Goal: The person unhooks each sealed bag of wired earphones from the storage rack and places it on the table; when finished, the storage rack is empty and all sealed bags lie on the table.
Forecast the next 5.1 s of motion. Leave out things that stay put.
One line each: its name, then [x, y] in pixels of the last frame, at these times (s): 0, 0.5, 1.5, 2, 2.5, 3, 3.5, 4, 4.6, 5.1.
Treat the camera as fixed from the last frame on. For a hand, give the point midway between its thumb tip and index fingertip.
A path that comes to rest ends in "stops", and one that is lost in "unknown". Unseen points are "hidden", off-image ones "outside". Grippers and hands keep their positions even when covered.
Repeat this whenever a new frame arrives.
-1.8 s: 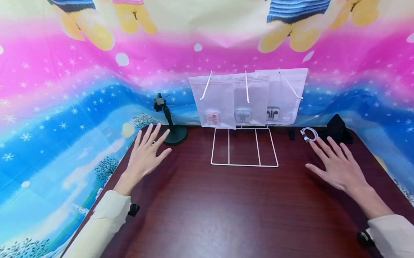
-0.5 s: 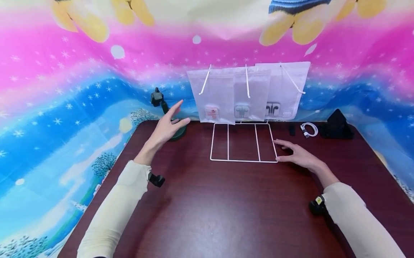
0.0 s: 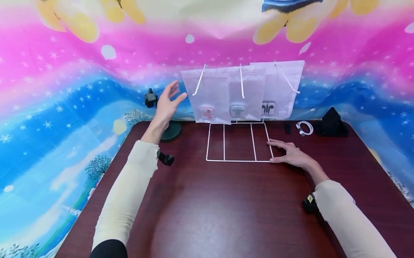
white bag with pink earphones: [207, 96] [207, 96] [204, 101] [203, 111] [201, 121] [198, 126] [192, 137] [177, 150] [178, 156] [180, 169]
left hand: [179, 87] [178, 77] [179, 82] [177, 90] [173, 98] [168, 102] [159, 113] [149, 126] [149, 130] [158, 140]

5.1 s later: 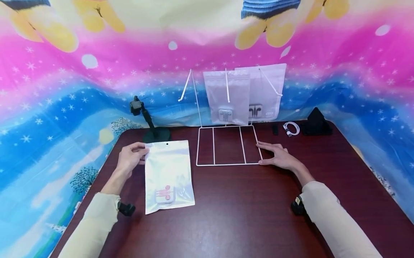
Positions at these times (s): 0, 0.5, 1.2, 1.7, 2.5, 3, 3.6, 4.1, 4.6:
white bag with pink earphones: [168, 176] [172, 178] [173, 178] [178, 180] stops
white bag with blue earphones: [228, 97] [228, 97] [228, 97] [228, 97] [228, 97] [228, 97] [227, 101] [225, 110] [227, 121]
left hand: [146, 147] [154, 151] [156, 150] [155, 135] [195, 100] [203, 84] [205, 82] [204, 90] [204, 100]

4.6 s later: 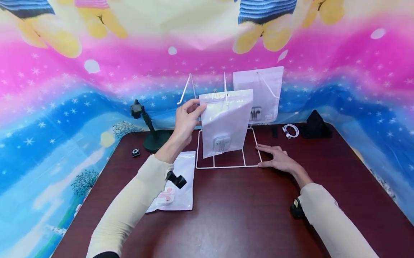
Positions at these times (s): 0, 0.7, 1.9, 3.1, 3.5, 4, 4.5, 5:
white bag with blue earphones: [225, 123] [227, 136] [138, 160] [115, 187] [119, 190] [126, 189] stops
left hand: [203, 103] [201, 113] [107, 145] [95, 154] [101, 160] [109, 163] [112, 162] [131, 138]

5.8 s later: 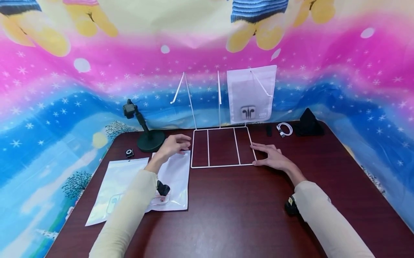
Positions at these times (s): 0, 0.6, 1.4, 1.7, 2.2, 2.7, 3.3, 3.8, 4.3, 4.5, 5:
white bag with black earphones: [251, 95] [251, 95] [251, 95] [251, 95] [251, 95] [251, 95] [252, 97] [255, 106] [261, 115] [263, 120] [268, 128]
left hand: [186, 141] [189, 149] stops
right hand: [249, 153] [248, 153] [249, 154] [252, 152] [271, 107] [268, 92] [271, 87] [266, 84] [275, 91] [278, 94] [284, 99]

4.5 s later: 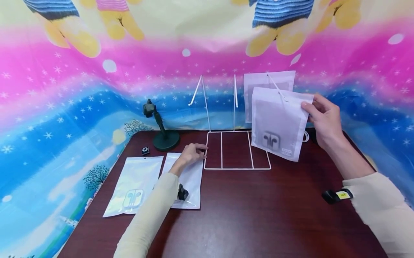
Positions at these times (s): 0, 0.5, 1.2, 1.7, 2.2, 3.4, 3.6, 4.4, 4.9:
white bag with black earphones: [280, 124] [286, 132] [290, 145] [299, 162] [306, 176] [300, 182] stops
right hand: [297, 98] [304, 104] [311, 115] unknown

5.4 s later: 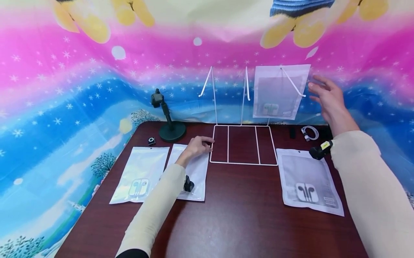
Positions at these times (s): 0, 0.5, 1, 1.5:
white bag with green earphones: [280, 92] [281, 93] [282, 102] [289, 112]
right hand: [308, 79] [298, 77] [301, 81] [309, 92]

